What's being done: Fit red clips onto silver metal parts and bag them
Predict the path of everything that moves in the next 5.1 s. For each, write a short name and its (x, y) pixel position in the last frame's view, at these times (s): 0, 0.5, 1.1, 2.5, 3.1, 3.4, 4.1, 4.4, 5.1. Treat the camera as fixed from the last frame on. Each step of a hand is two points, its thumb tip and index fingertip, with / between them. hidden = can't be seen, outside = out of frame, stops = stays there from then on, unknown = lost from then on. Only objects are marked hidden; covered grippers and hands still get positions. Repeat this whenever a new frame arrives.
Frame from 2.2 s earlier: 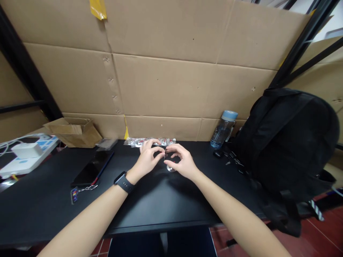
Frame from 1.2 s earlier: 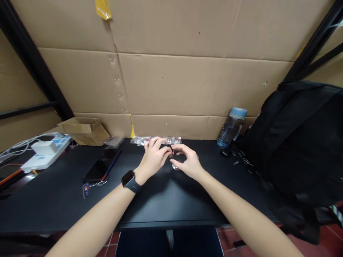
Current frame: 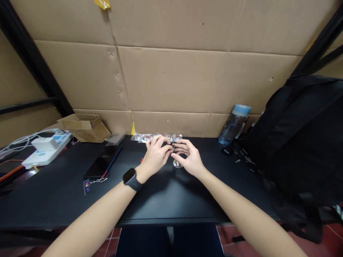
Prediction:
silver metal disc: (173, 148) (170, 150) (173, 148) (174, 148) (175, 152) (174, 155) (173, 160) (169, 160) (166, 159)
red clip: hidden (169, 150) (172, 148) (173, 149) (172, 151) (171, 155) (174, 159) (170, 158) (167, 158)
left hand: (170, 150)/(172, 151) (168, 149)/(169, 151) (171, 147)/(171, 148) (172, 148)/(172, 149) (171, 159)/(176, 143) (173, 160)/(174, 149) (171, 165)/(173, 156) (171, 158)/(171, 159) (127, 138)/(122, 134)
right hand: (172, 156)/(177, 143) (172, 158)/(171, 145) (174, 153)/(177, 146) (175, 151)/(175, 151) (177, 152)/(177, 154) (176, 155)/(176, 157) (175, 159)/(175, 160) (176, 156)/(176, 156) (180, 161)/(178, 160)

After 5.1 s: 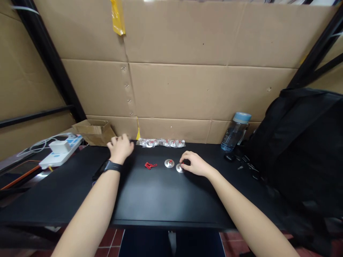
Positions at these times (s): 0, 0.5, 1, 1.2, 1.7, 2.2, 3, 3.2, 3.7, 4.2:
small clear plastic bag: hidden hidden hidden hidden hidden hidden hidden hidden (120, 128) (181, 153)
left hand: (134, 143)/(129, 139) (120, 148)/(123, 140) (124, 149)/(128, 147) (123, 147)/(125, 146) (126, 144)/(126, 140) (127, 147)/(128, 141) (127, 145)/(126, 148) (126, 146)/(125, 148) (118, 132)/(118, 132) (174, 154)/(178, 155)

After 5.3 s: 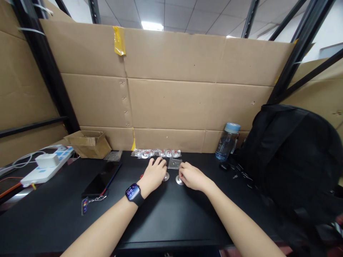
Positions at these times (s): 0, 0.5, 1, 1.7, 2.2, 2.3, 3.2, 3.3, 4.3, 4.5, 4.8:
silver metal disc: (180, 180) (175, 164) (174, 165) (175, 163) (178, 162) (179, 162) (188, 172) (188, 174) (181, 171) (179, 169) (178, 169)
left hand: (164, 171)/(166, 173) (169, 162)/(170, 164) (172, 164)/(172, 165) (171, 165)/(170, 163) (165, 173)/(171, 164) (166, 175)/(172, 166) (175, 190)/(179, 181) (175, 191)/(180, 181) (172, 190)/(180, 182) stops
right hand: (182, 177)/(182, 179) (178, 164)/(178, 165) (176, 165)/(173, 158) (176, 170)/(174, 158) (178, 169)/(176, 158) (179, 169)/(177, 158) (188, 178)/(185, 175) (188, 180)/(186, 177) (181, 176)/(180, 168) (179, 176)/(179, 166) (178, 174)/(179, 165)

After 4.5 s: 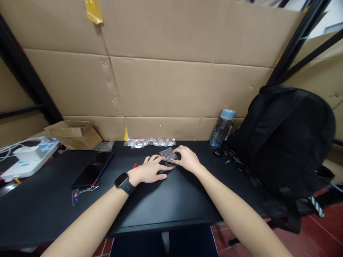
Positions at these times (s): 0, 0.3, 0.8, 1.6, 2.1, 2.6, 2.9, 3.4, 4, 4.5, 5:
silver metal disc: (173, 157) (172, 157) (169, 155) (168, 153) (168, 160) (165, 161) (167, 158) (166, 152) stops
small clear plastic bag: (168, 155) (168, 155) (167, 157) (167, 153) (167, 160) (165, 161) (166, 158) (166, 152) stops
left hand: (166, 177)/(173, 170) (165, 177)/(174, 170) (163, 175)/(172, 172) (162, 157)/(160, 158) (161, 161)/(164, 157) (165, 164)/(164, 162) (162, 159)/(162, 160) (161, 153)/(161, 152) (163, 154)/(161, 154) (161, 155)/(159, 155) (161, 155)/(160, 156)
right hand: (173, 163)/(173, 154) (173, 162)/(173, 153) (170, 157)/(168, 150) (173, 157)/(173, 158) (174, 159)/(170, 154) (170, 163)/(166, 160) (170, 156)/(168, 155) (171, 154)/(171, 147) (171, 154)/(172, 148) (171, 155)/(171, 149) (170, 157)/(170, 147)

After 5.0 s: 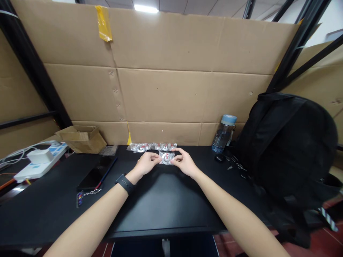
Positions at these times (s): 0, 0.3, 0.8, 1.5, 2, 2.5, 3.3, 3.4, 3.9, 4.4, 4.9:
silver metal disc: hidden hidden hidden hidden (189, 162) (188, 163) (171, 161) (170, 160) (167, 158) (167, 160) (167, 157)
small clear plastic bag: (167, 158) (167, 158) (166, 155) (146, 146) hidden hidden hidden hidden hidden hidden hidden
red clip: hidden hidden hidden hidden (144, 171) (151, 173) (167, 164) (167, 164) (166, 160) stops
left hand: (163, 160)/(161, 161) (164, 162)/(161, 161) (163, 159)/(160, 157) (148, 148)/(145, 148) (148, 166)/(145, 164) (147, 172)/(148, 174) (165, 167)/(163, 167) (165, 166)/(164, 165) (165, 160)/(166, 162) stops
right hand: (171, 162)/(172, 152) (171, 161)/(172, 153) (170, 162)/(171, 150) (175, 162)/(174, 149) (188, 171)/(183, 161) (189, 167)/(184, 162) (172, 167)/(171, 156) (171, 167)/(171, 156) (167, 166)/(168, 155) (166, 167)/(167, 153) (165, 165)/(169, 158)

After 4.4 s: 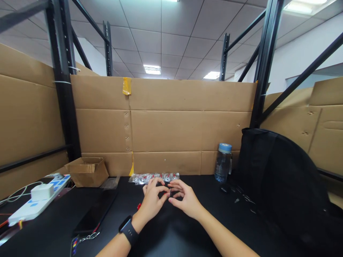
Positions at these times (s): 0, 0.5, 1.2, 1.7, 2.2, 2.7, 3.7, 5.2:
silver metal disc: (170, 193) (170, 188) (168, 197) (169, 203) (172, 206) stops
silver metal disc: hidden hidden hidden hidden (189, 194) (190, 195) (170, 190) (170, 189)
red clip: (169, 193) (170, 192) (170, 197) (172, 202) (174, 205) (174, 205) hidden hidden
red clip: hidden hidden hidden hidden (142, 210) (151, 205) (169, 194) (169, 191)
left hand: (168, 193)/(169, 195) (167, 192)/(168, 193) (166, 191)/(168, 187) (164, 202)/(169, 191) (143, 207)/(143, 207) (155, 194)/(154, 197) (167, 193)/(169, 186) (168, 192)/(169, 188)
right hand: (170, 201)/(171, 184) (169, 198)/(173, 190) (172, 197)/(172, 199) (174, 199)/(175, 201) (189, 196)/(185, 191) (192, 201)/(186, 191) (172, 200)/(172, 183) (170, 199)/(171, 186)

